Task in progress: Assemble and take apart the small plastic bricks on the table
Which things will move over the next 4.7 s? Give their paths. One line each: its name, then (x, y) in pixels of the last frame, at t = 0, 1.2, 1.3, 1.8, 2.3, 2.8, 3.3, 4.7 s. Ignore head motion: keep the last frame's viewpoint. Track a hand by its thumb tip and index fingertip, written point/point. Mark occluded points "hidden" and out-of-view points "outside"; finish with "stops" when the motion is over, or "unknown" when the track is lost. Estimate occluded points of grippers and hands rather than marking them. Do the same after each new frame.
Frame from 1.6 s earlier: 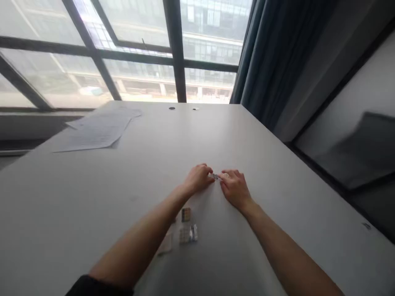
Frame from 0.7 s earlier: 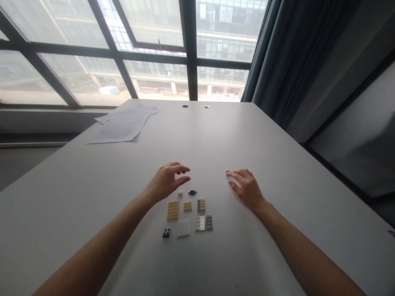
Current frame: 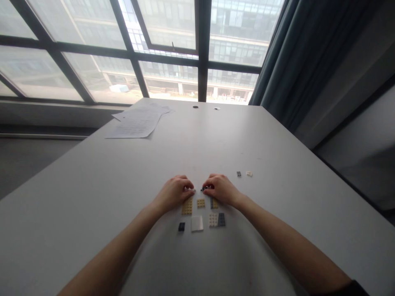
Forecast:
small white brick: (193, 191) (239, 182) stops
black axle brick: (204, 189) (248, 180) stops
large tan plate: (188, 207) (188, 207) (188, 207) (188, 207) (188, 207) (188, 206) (189, 207) (245, 197)
grey and tan plate: (214, 204) (214, 204) (214, 204) (214, 204) (214, 204) (215, 201) (217, 200) (256, 192)
left hand: (193, 191)/(193, 192) (234, 183)/(235, 179) (230, 183)/(231, 180) (197, 175)/(196, 173) (188, 213)/(193, 201) (189, 213)/(193, 201) (191, 212)/(194, 204) (246, 200)/(246, 194)
right hand: (205, 191)/(202, 189) (250, 183)/(247, 180) (250, 183)/(247, 180) (250, 182)/(247, 178) (218, 208)/(215, 193) (214, 210)/(209, 197) (216, 207)/(212, 198) (255, 197)/(252, 188)

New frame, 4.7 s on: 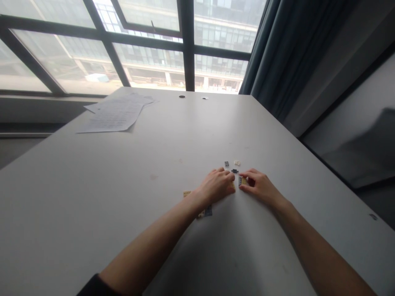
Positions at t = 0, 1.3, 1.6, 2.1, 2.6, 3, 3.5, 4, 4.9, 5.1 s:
smooth white tile: (183, 216) (183, 216) (183, 216) (192, 216) (230, 201) stops
white and grey studded plate: (206, 212) (206, 212) (205, 210) (212, 209) (246, 198) (247, 200) (250, 199) stops
small tan plate: (187, 194) (187, 194) (187, 194) (187, 194) (187, 194) (187, 194) (186, 197) (213, 188) (219, 188) (219, 188)
black studded brick: (167, 221) (167, 221) (167, 221) (167, 221) (167, 221) (167, 221) (168, 219) (187, 198) (214, 168) (214, 168)
left hand: (232, 189)/(233, 183) (188, 198)/(188, 187) (183, 228)/(187, 215) (193, 248)/(198, 228) (241, 232)/(236, 212) (221, 234)/(221, 216) (169, 250)/(175, 232) (194, 195)/(198, 193) (116, 175)/(125, 161) unknown
right hand: (242, 186)/(238, 177) (224, 203)/(220, 190) (211, 220)/(204, 204) (215, 236)/(205, 219) (252, 214)/(244, 201) (249, 213)/(242, 199) (190, 212)/(181, 204) (213, 201)/(208, 195) (293, 168)/(280, 159) (293, 243)/(285, 171)

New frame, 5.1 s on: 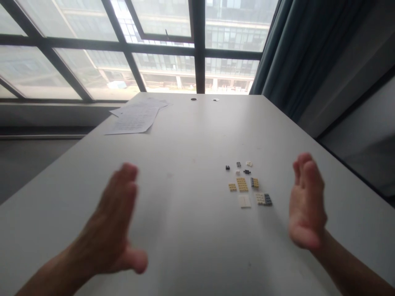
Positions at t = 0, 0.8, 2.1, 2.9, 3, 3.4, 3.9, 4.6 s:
grey and tan plate: (255, 183) (255, 183) hidden hidden hidden hidden hidden (170, 183)
right hand: (313, 242)/(304, 170) (223, 291)/(203, 231) (183, 182)/(185, 164) (196, 204)/(198, 177) (182, 201)/(186, 174) (149, 185)/(155, 164) (171, 191)/(172, 175) (179, 186)/(176, 177)

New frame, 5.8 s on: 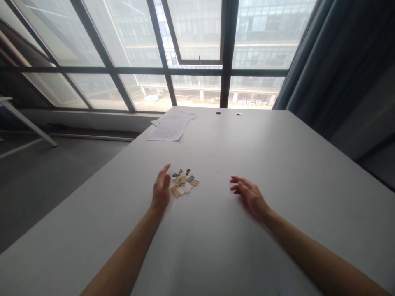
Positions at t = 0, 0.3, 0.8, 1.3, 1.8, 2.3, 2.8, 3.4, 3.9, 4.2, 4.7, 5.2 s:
long tan strip: hidden hidden hidden hidden hidden hidden hidden (219, 181) (228, 197) (228, 196) (230, 198) (233, 201)
left hand: (169, 176)/(170, 164) (201, 245)/(201, 184) unknown
right hand: (241, 182)/(232, 177) (348, 247)/(298, 192) unknown

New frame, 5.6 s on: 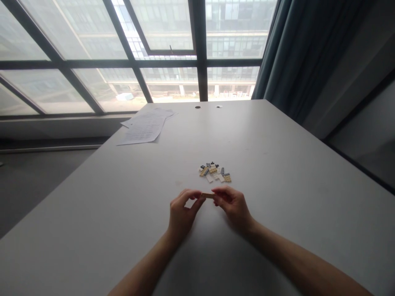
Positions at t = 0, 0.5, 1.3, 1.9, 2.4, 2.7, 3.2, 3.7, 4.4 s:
long tan strip: (208, 196) (207, 201) (201, 201) (197, 206) stops
long tan strip: hidden hidden hidden hidden hidden hidden (202, 175) (215, 200) (209, 201)
left hand: (203, 198)/(201, 197) (203, 197)/(201, 198) (202, 209)/(202, 194) (197, 215)/(198, 196) (198, 215)/(198, 194) (199, 214)/(198, 194) (199, 208)/(196, 190) (210, 207)/(214, 198) (204, 205)/(204, 203)
right hand: (214, 197)/(213, 193) (213, 199)/(211, 206) (211, 200)/(209, 201) (219, 188)/(217, 182) (200, 179)/(206, 168) (199, 176)/(206, 168) (200, 182)/(204, 172) (219, 193)/(215, 201) (216, 199)/(216, 198)

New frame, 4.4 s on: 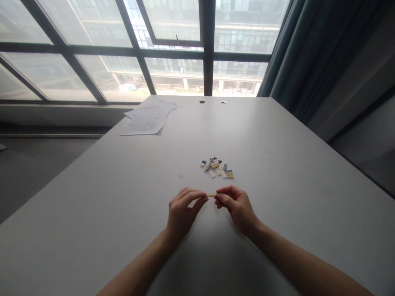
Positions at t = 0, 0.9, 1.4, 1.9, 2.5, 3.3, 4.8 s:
long tan strip: (211, 196) (211, 199) (212, 195) (209, 202) (203, 198) (202, 199) hidden
long tan strip: (207, 167) (207, 167) (207, 167) (207, 167) (207, 167) (207, 167) (220, 191)
left hand: (206, 199)/(206, 197) (205, 199)/(204, 199) (198, 197)/(199, 184) (196, 206)/(201, 189) (200, 206)/(202, 190) (200, 205)/(201, 187) (214, 194)/(215, 194)
right hand: (218, 194)/(218, 193) (218, 196)/(218, 200) (218, 199)/(218, 202) (215, 209)/(209, 198) (206, 205)/(205, 200) (208, 204)/(204, 187) (228, 189)/(225, 190)

